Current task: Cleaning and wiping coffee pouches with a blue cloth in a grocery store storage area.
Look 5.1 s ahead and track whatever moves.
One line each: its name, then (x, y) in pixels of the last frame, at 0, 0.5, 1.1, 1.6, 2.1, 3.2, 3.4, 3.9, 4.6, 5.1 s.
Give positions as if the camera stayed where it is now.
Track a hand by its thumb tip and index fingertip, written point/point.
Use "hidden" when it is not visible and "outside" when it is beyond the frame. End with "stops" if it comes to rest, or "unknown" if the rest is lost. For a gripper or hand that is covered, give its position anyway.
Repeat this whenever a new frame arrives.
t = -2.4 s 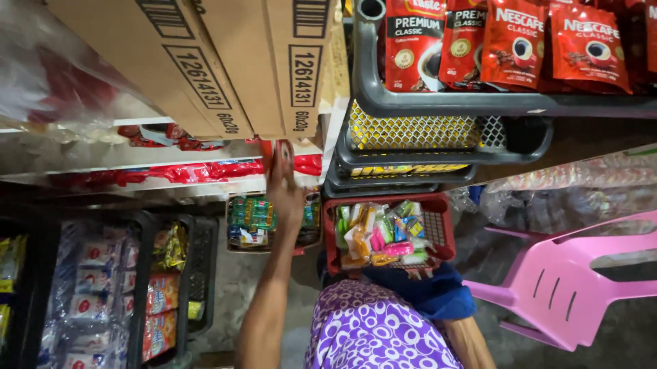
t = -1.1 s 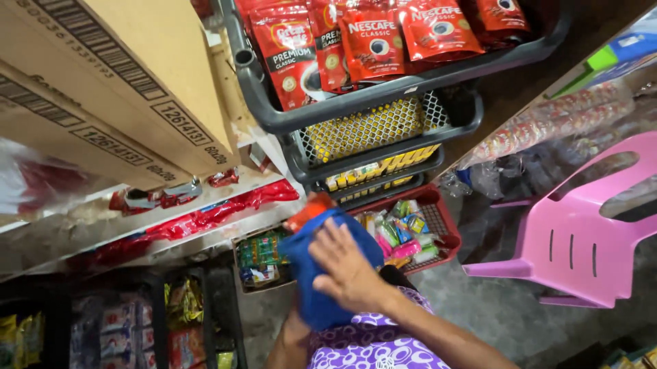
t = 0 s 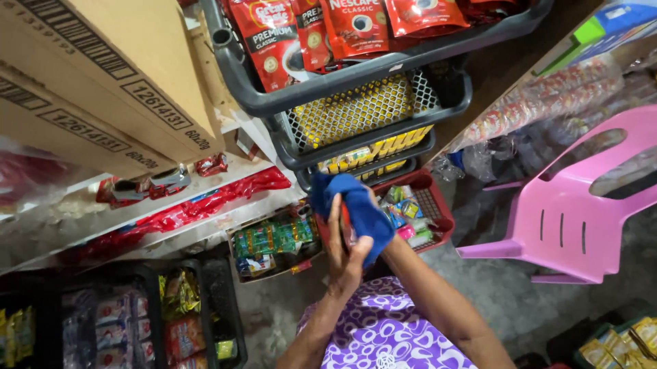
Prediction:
blue cloth: (357, 210) (362, 211) (338, 234) (329, 246) (317, 240) (319, 247) (328, 237) (340, 221) (343, 228) (370, 207)
red Nescafe Classic coffee pouch: (345, 220) (304, 239) (310, 236) (296, 228) (284, 213) (291, 221) (300, 227) (297, 219) (302, 219) (304, 225)
left hand: (370, 238)/(340, 200) (277, 218)/(299, 210) (289, 225)/(300, 193) (291, 234)/(297, 199) (259, 234)/(279, 198) (260, 216)/(286, 198) (269, 226)/(291, 192) (284, 226)/(285, 221) (278, 213)/(293, 208) (259, 228)/(284, 213)
right hand: (334, 204)/(329, 201) (336, 209)/(348, 182) (308, 219)/(303, 214) (300, 235)/(304, 211) (303, 259)/(301, 244) (313, 255)/(310, 237) (329, 225)/(326, 219) (336, 227)/(336, 210) (326, 233)/(323, 210) (353, 214)/(343, 193)

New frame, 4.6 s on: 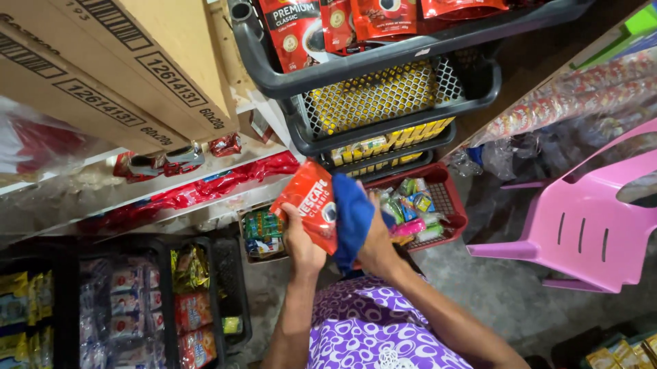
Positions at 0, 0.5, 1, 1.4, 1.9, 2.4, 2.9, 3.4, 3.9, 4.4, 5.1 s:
blue cloth: (351, 217) (381, 198) (373, 207) (311, 228) (321, 253) (365, 221) (317, 233) (303, 227) (302, 219) (345, 219) (340, 230)
red Nescafe Classic coffee pouch: (310, 205) (311, 211) (299, 210) (299, 189) (314, 193) (299, 210) (313, 194) (307, 190) (304, 184) (293, 205) (298, 213)
left hand: (285, 197)/(301, 193) (266, 211)/(292, 198) (259, 211)/(286, 194) (276, 210)/(306, 207) (271, 210)/(300, 188) (249, 217)/(285, 192) (271, 212)/(302, 206) (263, 216)/(293, 200) (259, 208)/(297, 195) (250, 207)/(268, 188) (252, 218)/(292, 183)
right hand: (333, 221)/(331, 197) (362, 203)/(354, 181) (346, 219)/(339, 174) (316, 224)/(299, 197) (320, 236)/(297, 218) (382, 205)/(379, 207) (311, 259)/(315, 247) (307, 244)/(299, 236) (296, 239)/(299, 225) (331, 207)/(338, 200) (339, 247)/(333, 242)

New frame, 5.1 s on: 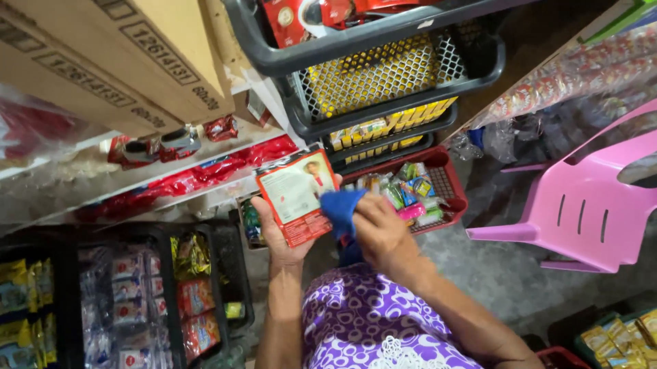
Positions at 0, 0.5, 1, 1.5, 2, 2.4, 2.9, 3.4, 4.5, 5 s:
blue cloth: (342, 213) (311, 197) (315, 189) (342, 203) (348, 207) (343, 190) (326, 192) (312, 215) (329, 184) (315, 186)
red Nescafe Classic coffee pouch: (299, 197) (316, 210) (318, 214) (306, 202) (292, 195) (312, 212) (318, 225) (323, 214) (310, 210) (313, 224)
left hand: (251, 201)/(293, 166) (268, 201)/(313, 182) (272, 203)/(319, 189) (273, 200)/(295, 183) (266, 205)/(282, 186) (283, 215)/(305, 196) (335, 239)/(328, 226) (312, 246)/(326, 232) (272, 205)/(297, 184) (279, 207)/(308, 192)
right hand: (341, 230)/(335, 225) (320, 217)/(310, 210) (321, 210)/(315, 205) (340, 216)/(331, 215) (354, 218)/(337, 216) (341, 204)/(337, 205) (331, 208)/(325, 210) (318, 225)/(316, 224) (329, 208)/(318, 202) (318, 205)/(311, 204)

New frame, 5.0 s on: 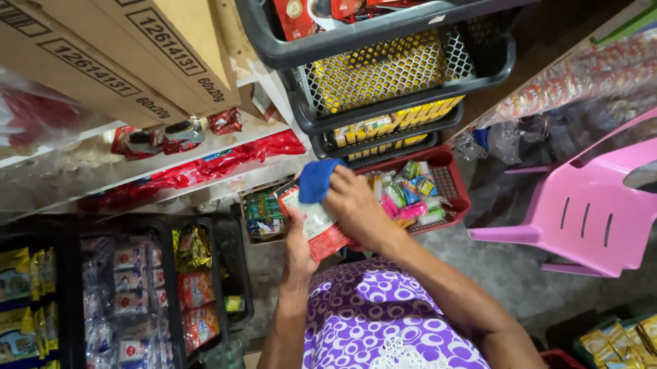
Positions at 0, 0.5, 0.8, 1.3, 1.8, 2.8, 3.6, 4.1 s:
blue cloth: (317, 181) (323, 178) (347, 206) (319, 221) (329, 194) (320, 209) (329, 207) (326, 221)
red Nescafe Classic coffee pouch: (314, 219) (310, 211) (287, 196) (296, 197) (296, 189) (294, 196) stops
left hand: (280, 202)/(310, 187) (283, 195)/(303, 186) (257, 193)/(277, 189) (282, 190)/(295, 190) (291, 190)/(293, 190) (300, 196)/(302, 195) (293, 194)/(298, 193) (300, 199)/(296, 196)
right hand: (320, 201)/(313, 199) (322, 199)/(314, 197) (355, 217)/(338, 206) (325, 234)/(328, 235) (339, 204)/(338, 203) (333, 220)/(328, 216) (339, 212)/(323, 204) (344, 233)/(334, 224)

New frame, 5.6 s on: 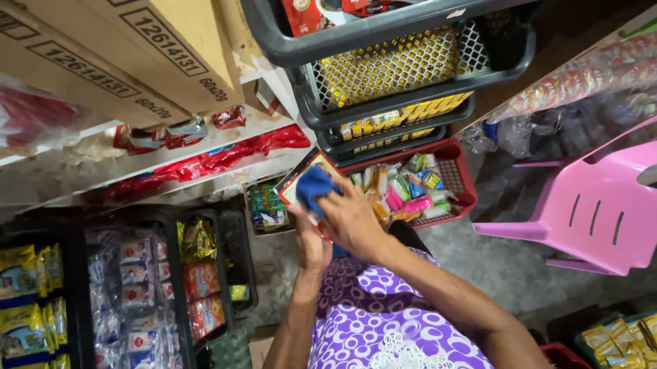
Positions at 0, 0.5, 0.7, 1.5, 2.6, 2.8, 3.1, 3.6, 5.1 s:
blue cloth: (314, 189) (352, 213) (355, 209) (328, 211) (362, 244) (378, 231) (424, 215) (496, 155) (549, 27)
red Nescafe Classic coffee pouch: (308, 191) (302, 190) (313, 182) (306, 199) (310, 211) (332, 195) (382, 169) (472, 71) outside
left hand: (291, 199)/(319, 200) (285, 195)/(286, 190) (309, 198)/(264, 188) (276, 202)/(316, 191) (285, 205)/(307, 198) (340, 229)/(340, 216) (379, 205)/(376, 194) (441, 118)/(433, 106) outside
right hand: (313, 220)/(317, 208) (337, 203)/(343, 199) (343, 198)/(351, 194) (329, 232)/(318, 224) (341, 218)/(346, 205) (369, 213)/(363, 207) (411, 194)/(409, 185) (484, 119)/(476, 113) outside

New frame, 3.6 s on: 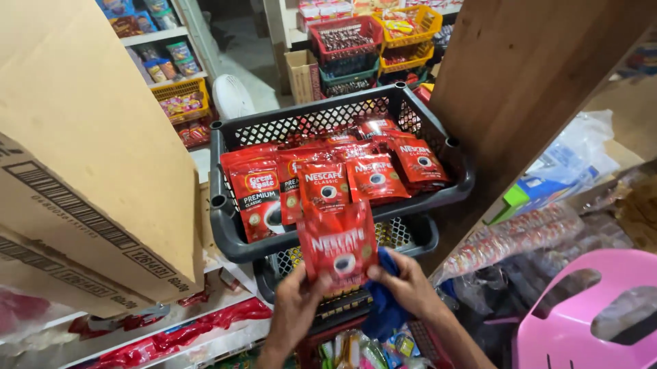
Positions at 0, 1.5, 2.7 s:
blue cloth: (387, 302) (400, 206) (385, 292)
red Nescafe Classic coffee pouch: (339, 246) (363, 117) (358, 115)
left hand: (329, 278)/(330, 267) (351, 131)/(350, 132) (243, 328)/(234, 322)
right hand: (370, 274)/(366, 269) (391, 186)/(387, 177) (392, 261)/(390, 276)

